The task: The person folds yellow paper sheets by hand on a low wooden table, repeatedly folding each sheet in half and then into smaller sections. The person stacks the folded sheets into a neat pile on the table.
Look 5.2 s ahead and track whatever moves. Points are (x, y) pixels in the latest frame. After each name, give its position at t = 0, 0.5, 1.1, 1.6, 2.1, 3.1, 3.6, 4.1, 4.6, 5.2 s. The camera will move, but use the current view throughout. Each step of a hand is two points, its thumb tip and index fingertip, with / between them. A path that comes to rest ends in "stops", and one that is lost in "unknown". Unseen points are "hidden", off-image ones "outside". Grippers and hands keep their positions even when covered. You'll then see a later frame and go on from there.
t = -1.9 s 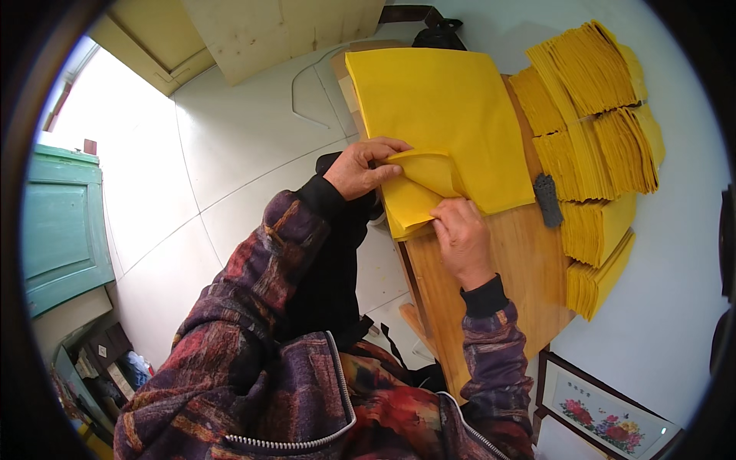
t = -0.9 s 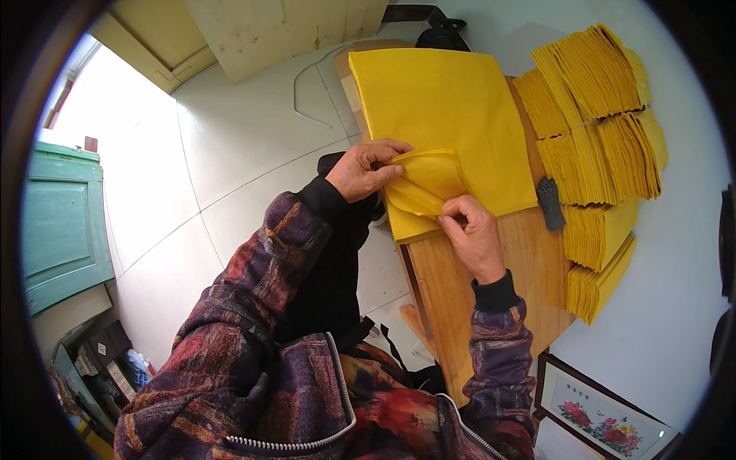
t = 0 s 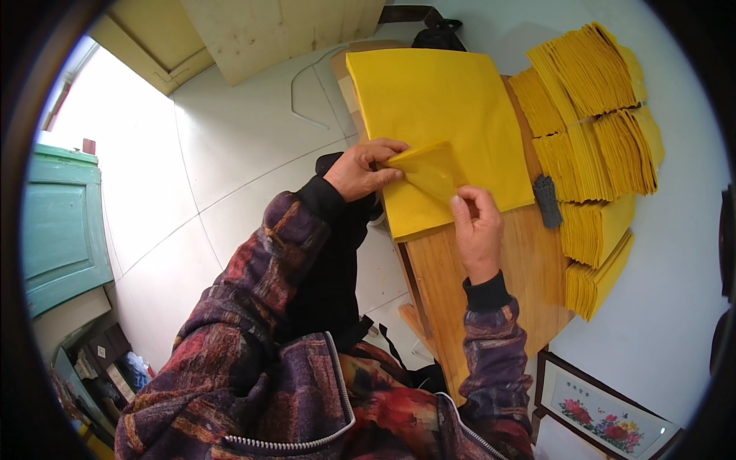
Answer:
left hand: (402, 177)/(405, 167) (400, 171)/(403, 165) (393, 171)/(392, 169) (387, 170)/(390, 166) (398, 169)/(400, 166) (389, 184)/(407, 170) (401, 167)/(398, 168) (385, 179)/(405, 171) (403, 170)/(402, 166) (401, 173)/(402, 173)
right hand: (455, 197)/(460, 202) (436, 224)/(437, 217) (446, 227)/(449, 223) (541, 215)/(546, 213) (433, 239)/(433, 224) (437, 220)/(442, 214) (439, 220)/(443, 201) (438, 219)/(442, 214) (441, 221)/(448, 201) (439, 222)/(441, 219)

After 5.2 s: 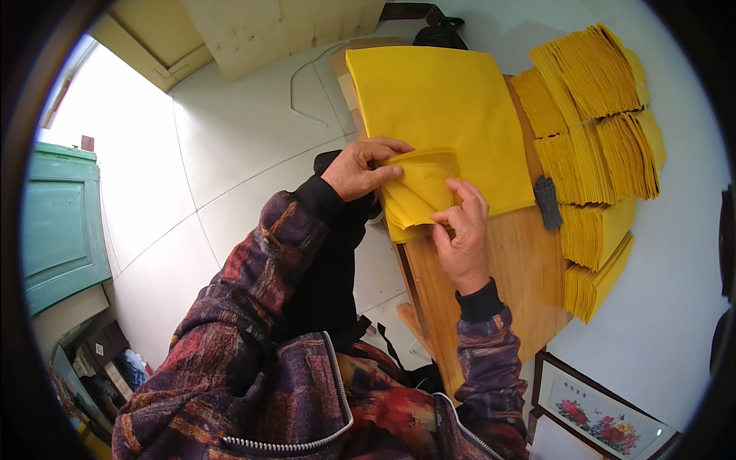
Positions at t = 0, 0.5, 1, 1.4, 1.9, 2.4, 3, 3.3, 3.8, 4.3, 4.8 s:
bunch of yellow paper sheets: (437, 129) (437, 129) (439, 128) (437, 128) (437, 126) (440, 123) (457, 129) (455, 132) (503, 275) (496, 297) (495, 298)
left hand: (401, 173)/(402, 172) (396, 179)/(407, 169) (400, 167)/(398, 167) (400, 169)/(400, 171) (394, 180)/(406, 171) (391, 180)/(399, 169) (375, 167)/(388, 159) (369, 157)/(384, 121) (352, 122)/(356, 77) (432, 287)/(461, 275) (433, 268)/(453, 242)
right hand: (439, 223)/(441, 220) (439, 221)/(446, 208) (436, 225)/(435, 216) (436, 221)/(437, 218) (437, 213)/(446, 213) (448, 209)/(464, 192) (433, 200)/(440, 189) (440, 192)/(441, 184) (479, 322)/(485, 320) (483, 353)/(483, 347) (498, 360)/(507, 354)

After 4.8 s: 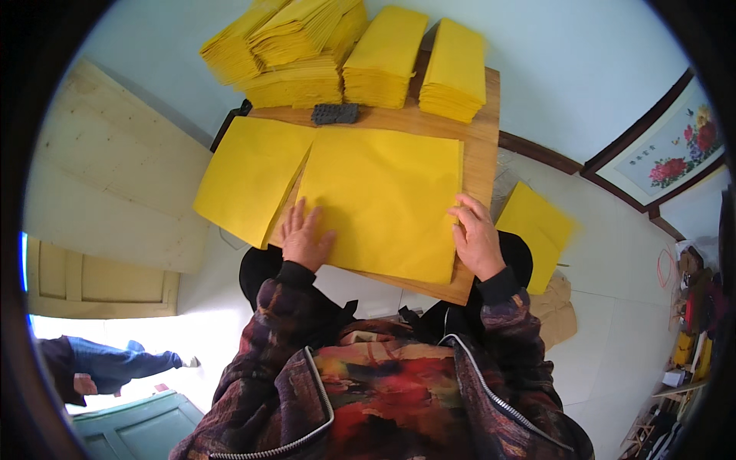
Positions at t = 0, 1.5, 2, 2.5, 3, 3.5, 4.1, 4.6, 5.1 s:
bunch of yellow paper sheets: (379, 199) (401, 203) (401, 203) (398, 203) (395, 204) (396, 204) (399, 204) (390, 202) (398, 203)
left hand: (329, 235)/(317, 210) (338, 169)/(326, 161) (337, 166)/(327, 156) (335, 165)/(323, 165) (329, 165)/(325, 164) (323, 164)/(321, 151) (357, 232)/(362, 209) (371, 271)/(384, 245) (307, 214)/(304, 198)
right hand: (459, 226)/(455, 213) (474, 218)/(481, 200) (473, 221)/(481, 203) (471, 221)/(480, 204) (471, 222)/(478, 204) (462, 232)/(470, 215) (442, 269)/(447, 253) (425, 288)/(432, 262) (471, 254)/(478, 237)

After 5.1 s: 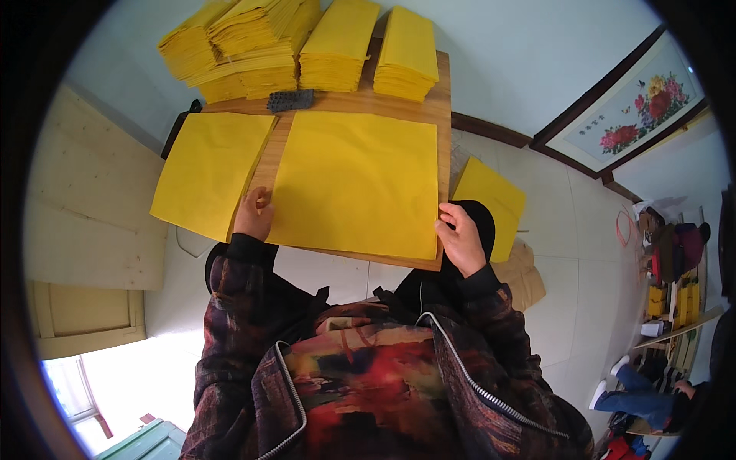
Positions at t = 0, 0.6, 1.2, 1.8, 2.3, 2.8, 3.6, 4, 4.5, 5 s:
left hand: (268, 204)/(263, 188) (256, 216)/(255, 199) (260, 219)/(260, 200) (317, 257)/(323, 230) (316, 249)/(321, 244) (341, 252)/(335, 232) (349, 249)/(339, 232) (346, 251)/(342, 234) (342, 247)/(341, 234) (342, 246)/(340, 231)
right hand: (436, 223)/(441, 207) (443, 225)/(443, 210) (440, 228)/(437, 215) (387, 268)/(386, 243) (397, 262)/(394, 256) (396, 241)/(396, 241) (362, 250)/(375, 240) (360, 252)/(368, 234) (374, 250)/(380, 232) (375, 246)/(379, 225)

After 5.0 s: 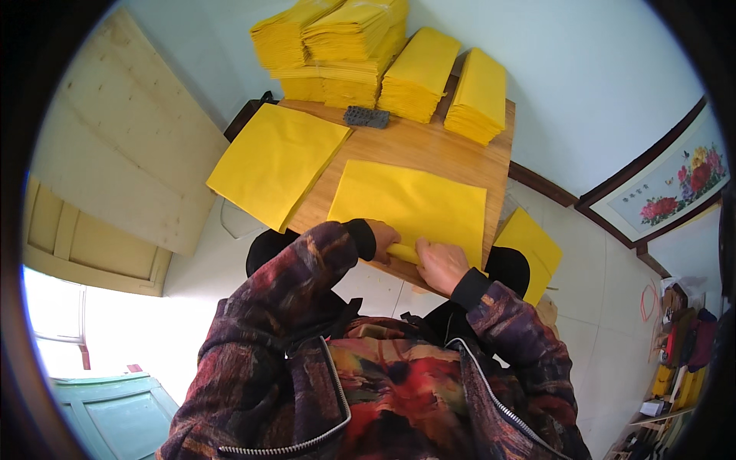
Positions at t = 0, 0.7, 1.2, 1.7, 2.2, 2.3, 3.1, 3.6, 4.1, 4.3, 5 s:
bunch of yellow paper sheets: (408, 216) (403, 222) (399, 227) (399, 238) (392, 240) (392, 238) (379, 244) (382, 246) (385, 216) (392, 195) (422, 206)
left hand: (386, 264)/(387, 249) (385, 256)/(390, 244) (384, 261)/(390, 247) (382, 263)/(386, 251) (381, 252)/(385, 240) (381, 248)/(384, 234) (375, 254)/(384, 238) (379, 248)/(383, 239) (384, 224)/(396, 214) (392, 228)/(381, 183) (437, 241)/(433, 230)
right hand: (416, 271)/(425, 252) (422, 269)/(426, 254) (424, 263)/(434, 247) (427, 266)/(434, 250) (428, 272)/(430, 257) (423, 278)/(425, 260) (413, 285)/(412, 266) (403, 291)/(404, 272) (409, 268)/(415, 248) (407, 260)/(412, 236) (394, 247)/(396, 226)

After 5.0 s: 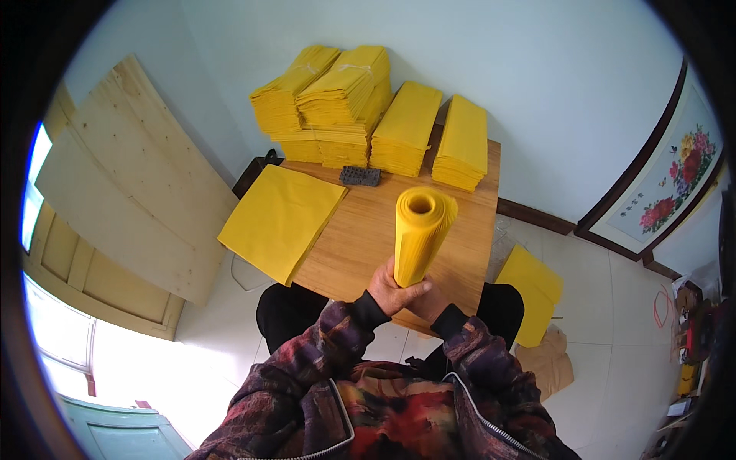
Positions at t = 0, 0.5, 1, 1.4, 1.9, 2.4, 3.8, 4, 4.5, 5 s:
bunch of yellow paper sheets: (413, 255) (408, 249) (363, 261) (353, 260) (355, 266) (361, 272) (374, 288) stops
left hand: (426, 286)/(422, 277) (425, 282)/(418, 274) (361, 261)/(381, 252) (354, 240)/(359, 247) (354, 241)/(359, 250) (359, 245)/(361, 252) (354, 256)/(360, 257) (353, 255)/(361, 256) (349, 254)/(361, 257) (355, 256)/(365, 257)
right hand: (391, 295)/(391, 276) (387, 295)/(388, 273) (390, 343)/(388, 336) (392, 318)/(403, 300) (406, 312)/(414, 295) (406, 326)/(414, 309) (400, 309)/(400, 314) (400, 309)/(398, 313) (396, 318)/(400, 313) (407, 306)/(404, 312)

